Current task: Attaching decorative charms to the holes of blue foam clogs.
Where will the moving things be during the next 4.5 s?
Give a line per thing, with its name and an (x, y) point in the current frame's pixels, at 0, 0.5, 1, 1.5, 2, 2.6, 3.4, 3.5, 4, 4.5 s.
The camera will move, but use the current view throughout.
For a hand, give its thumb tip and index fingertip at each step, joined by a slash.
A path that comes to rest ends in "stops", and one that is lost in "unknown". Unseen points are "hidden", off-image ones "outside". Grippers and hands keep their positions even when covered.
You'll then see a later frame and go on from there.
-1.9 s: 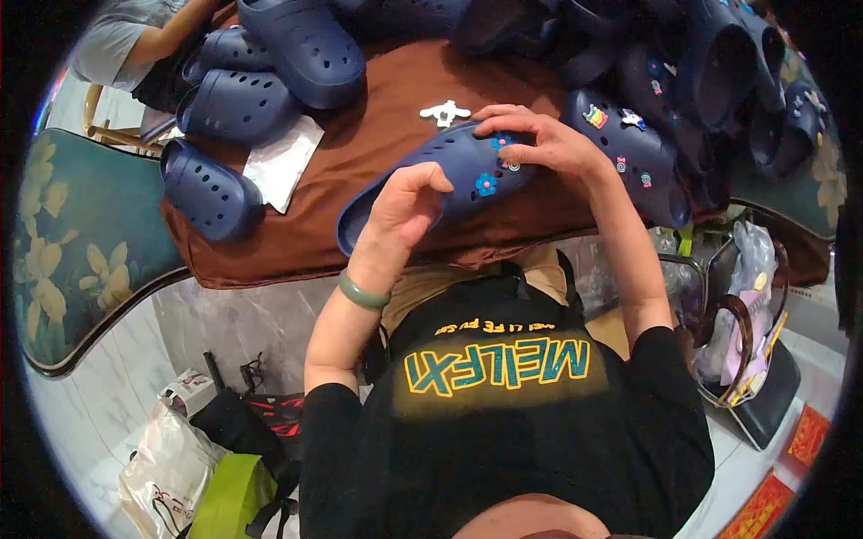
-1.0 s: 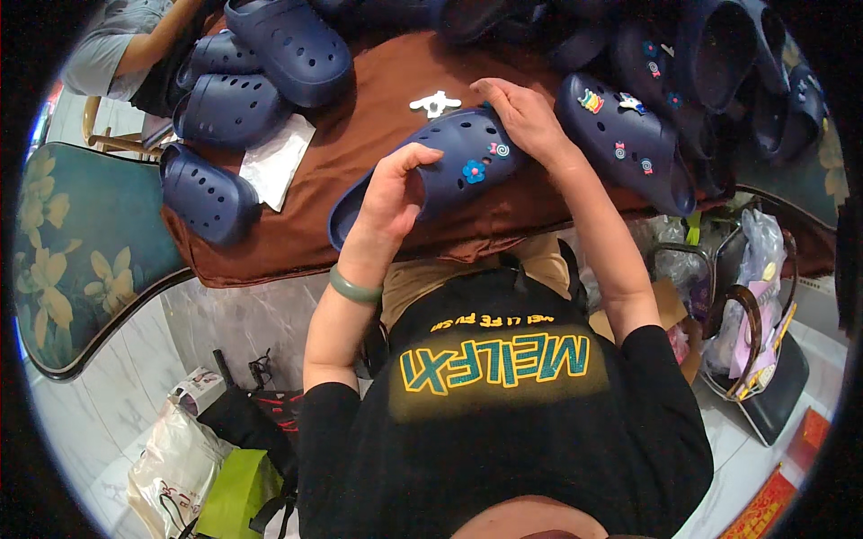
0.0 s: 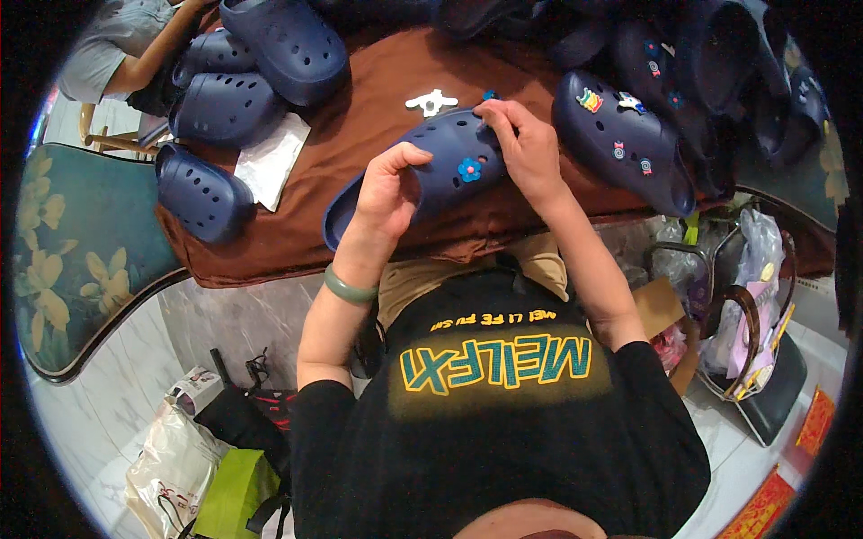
navy foam clog: (426, 170) (426, 167) (424, 165) (427, 185) (424, 188) (411, 198) (406, 194) (411, 182) (392, 155) (387, 161)
white long-eared character charm: (431, 101) (431, 101) (431, 101) (431, 101) (431, 100) (428, 162) (416, 153) (413, 144) (372, 126) (370, 130)
blue flower charm: (469, 170) (474, 164) (484, 127) (492, 99) (499, 94) (508, 89) stops
pink and blue candy charm: hidden hidden hidden hidden hidden hidden hidden hidden (486, 113) (424, 161)
left hand: (426, 153)/(443, 141) (425, 134)/(447, 132) (418, 153)/(421, 159) (420, 179)/(435, 184) (448, 197)/(457, 189) (443, 207)/(454, 168) (433, 179)/(442, 161) (423, 165)/(430, 159) (394, 147)/(406, 135) (388, 145)/(406, 147)
right hand: (486, 112)/(488, 109) (497, 97)/(501, 82) (463, 178)/(457, 158) (505, 86)/(503, 79) (446, 106)/(440, 89) (449, 165)/(443, 144) (459, 160)/(443, 150) (474, 140)/(467, 124) (493, 121)/(497, 107) (426, 165)/(429, 157)

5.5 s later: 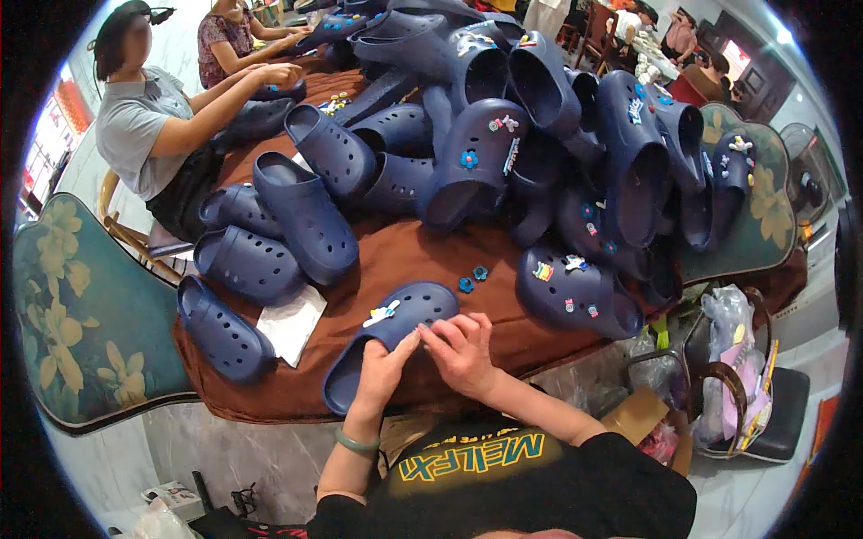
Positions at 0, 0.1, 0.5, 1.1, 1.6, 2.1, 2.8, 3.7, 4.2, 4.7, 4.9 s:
navy foam clog: (391, 334) (391, 334) (392, 335) (396, 346) (390, 350) stops
blue flower charm: (467, 284) (467, 284) (467, 284) (467, 284) (453, 322) (437, 334) (441, 329) (448, 329) (451, 329) (445, 330) (444, 333)
pink and blue candy charm: (419, 329) (423, 329) (420, 328) (418, 351) stops
left hand: (415, 335)/(421, 325) (417, 334)/(420, 324) (417, 333)/(417, 325) (419, 352)/(410, 339) (420, 352)/(412, 339) (422, 354)/(419, 340) (423, 353)/(418, 338) (424, 353)/(420, 341) (427, 357)/(423, 346) (421, 351)/(419, 340) (423, 351)/(420, 342)
right hand: (429, 349)/(423, 330) (433, 353)/(425, 329) (436, 357)/(422, 331) (482, 289)/(482, 281) (460, 328)/(464, 316) (459, 353)/(451, 337) (460, 335)/(451, 324) (462, 336)/(448, 319) (456, 338)/(446, 293) (450, 338)/(446, 306) (460, 335)/(457, 326)

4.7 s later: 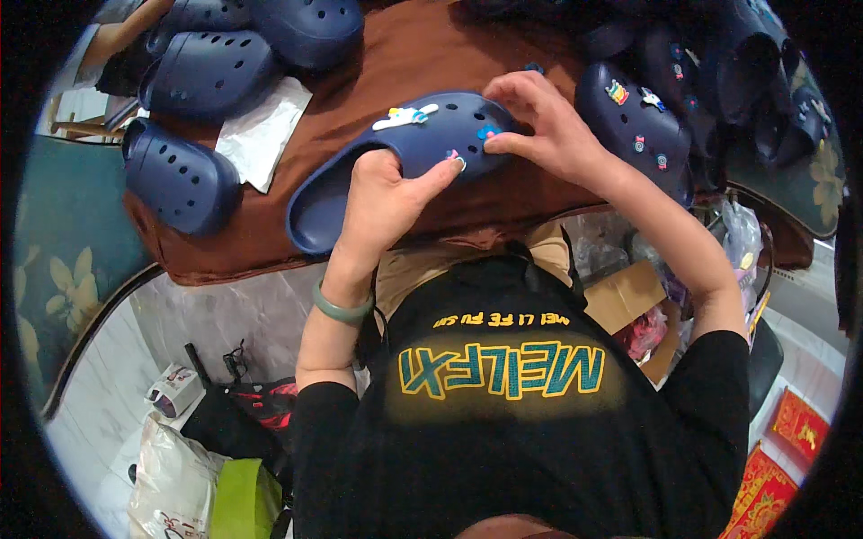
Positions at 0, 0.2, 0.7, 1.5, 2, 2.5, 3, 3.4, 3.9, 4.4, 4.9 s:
white long-eared character charm: (405, 116) (408, 115) (409, 114) (407, 112) (411, 138) (404, 122) (403, 118) (403, 135) (405, 124) stops
blue flower charm: (488, 133) (488, 136) (480, 137) (494, 133) (488, 158) (485, 135) (489, 135) (486, 137) (483, 138) (486, 136) (480, 140)
pink and blue candy charm: (456, 159) (458, 157) (458, 157) (456, 154) (459, 183) (459, 163) (456, 158) (454, 175) (457, 164) stops
left hand: (454, 160)/(450, 144) (457, 160)/(451, 146) (460, 161)/(452, 147) (458, 157)/(452, 139) (461, 185)/(450, 162) (456, 164)/(448, 147) (453, 165)/(449, 149) (454, 176)/(449, 159) (455, 172)/(451, 149) (456, 161)/(448, 143) (453, 168)/(445, 147)
right hand: (492, 147)/(490, 102) (507, 144)/(506, 131) (490, 143)/(497, 128) (533, 76)/(531, 64) (486, 164)/(477, 102) (488, 143)/(479, 97) (505, 149)/(498, 138) (491, 159)/(487, 145) (479, 154)/(473, 121) (488, 151)/(494, 109) (491, 150)/(493, 129)

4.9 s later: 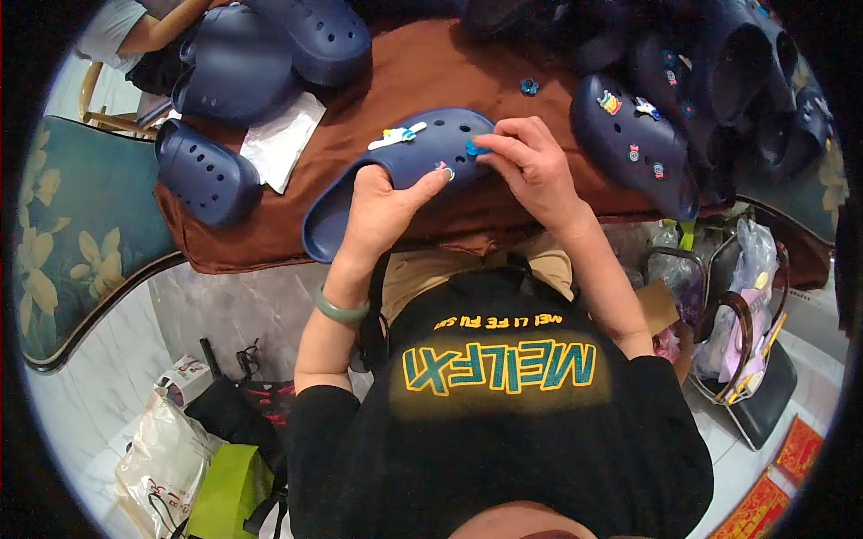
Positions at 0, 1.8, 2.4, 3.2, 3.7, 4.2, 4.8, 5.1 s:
white long-eared character charm: (398, 136) (398, 136) (393, 153) (398, 149) (394, 146) (397, 145) (400, 146) (409, 153)
blue flower charm: (473, 148) (485, 159) (477, 160) (474, 158) (477, 153) (480, 154) (479, 158) (483, 165)
blue flower charm: (529, 86) (529, 86) (529, 86) (529, 86) (529, 86) (528, 87) (465, 128) (440, 125)
pink and blue candy charm: (444, 170) (446, 173) (447, 188) (451, 186) (449, 182) (451, 180) (452, 182) (459, 190)
left hand: (445, 172)/(440, 154) (447, 179)/(443, 163) (439, 209)/(445, 167) (449, 201)/(454, 166) (438, 201)/(450, 162) (442, 203)/(448, 154) (445, 207)/(452, 157) (449, 213)/(454, 162)
right hand: (485, 158)/(485, 138) (493, 162)/(490, 142) (490, 161)/(496, 147) (481, 162)/(479, 109) (514, 135)/(512, 117) (520, 90)/(529, 76) (483, 145)/(482, 129) (456, 140)/(460, 124)

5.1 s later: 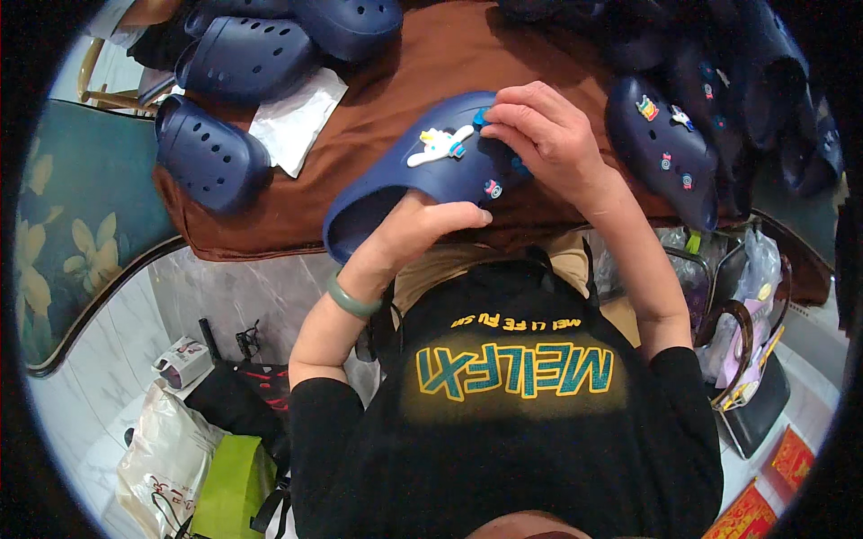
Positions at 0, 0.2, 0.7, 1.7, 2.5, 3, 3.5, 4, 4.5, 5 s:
navy foam clog: (434, 167) (438, 172) (443, 177) (435, 177) (428, 163) (492, 158) (733, 115) hidden hidden (818, 155)
white long-eared character charm: (440, 146) (440, 149) (456, 161) (441, 156) (436, 139) (466, 133) (761, 66) (807, 110) hidden hidden
blue flower charm: (519, 164) (529, 171) (529, 182) (531, 176) (505, 165) (490, 135) (712, 18) hidden hidden hidden
blue flower charm: (481, 120) (489, 129) (492, 141) (492, 141) (476, 130) (481, 108) (747, 39) hidden hidden hidden
pink and blue candy charm: (492, 189) (496, 195) (499, 207) (498, 201) (478, 189) (472, 167) (724, 63) hidden hidden hidden
navy foam clog with yellow charm: (818, 151) (818, 151) (818, 151) (818, 151) (818, 151) (818, 151) (818, 151) (815, 146) (815, 292) (714, 343)
left hand: (482, 214)/(487, 158) (482, 218)/(486, 159) (487, 235)/(486, 175) (492, 223)/(492, 178) (466, 204)/(480, 154) (440, 159)/(453, 132) (713, 140)/(703, 71) unknown
right hand: (492, 135)/(498, 119) (504, 135)/(508, 120) (494, 148)/(480, 97) (505, 141)/(497, 111) (476, 140)/(477, 118) (545, 171)/(546, 148) (668, 227)/(685, 211) (808, 173)/(808, 180) (786, 312)/(788, 309) (683, 359)/(682, 348)

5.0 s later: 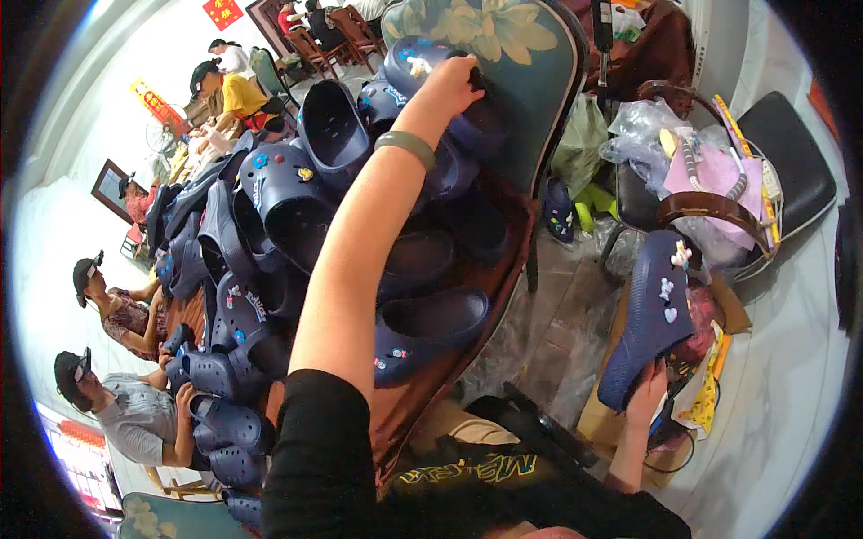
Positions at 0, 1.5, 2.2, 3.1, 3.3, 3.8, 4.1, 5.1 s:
navy foam clog: (445, 92) (416, 83) stops
white long-eared character charm: (419, 65) (401, 58) (401, 58) (401, 58) (401, 58) (401, 58) (401, 58) hidden
navy foam clog with yellow charm: (650, 317) (602, 297) (320, 459) (313, 438) (313, 449) (315, 452) (311, 446) (317, 451)
white cartoon charm: (681, 255) (615, 222) (292, 416) (308, 406) (307, 412) (308, 385) (299, 395) (299, 395)
small pink and blue charm: hidden hidden (280, 451) (274, 453) (262, 462) (275, 460) (280, 453) hidden
left hand: (484, 87)/(476, 74) (521, 263)/(495, 235) (325, 488)/(303, 444) (295, 447)/(304, 429) (315, 449)/(314, 422) (320, 446)/(322, 422) (313, 442)/(315, 419) (305, 440)/(318, 429)
right hand: (651, 360)/(648, 348) (620, 347)/(616, 327) (377, 449)/(373, 446) (328, 411)/(312, 393) (329, 414)/(311, 405) (312, 386)/(313, 374) (326, 402)/(318, 396) (325, 405)/(332, 408)

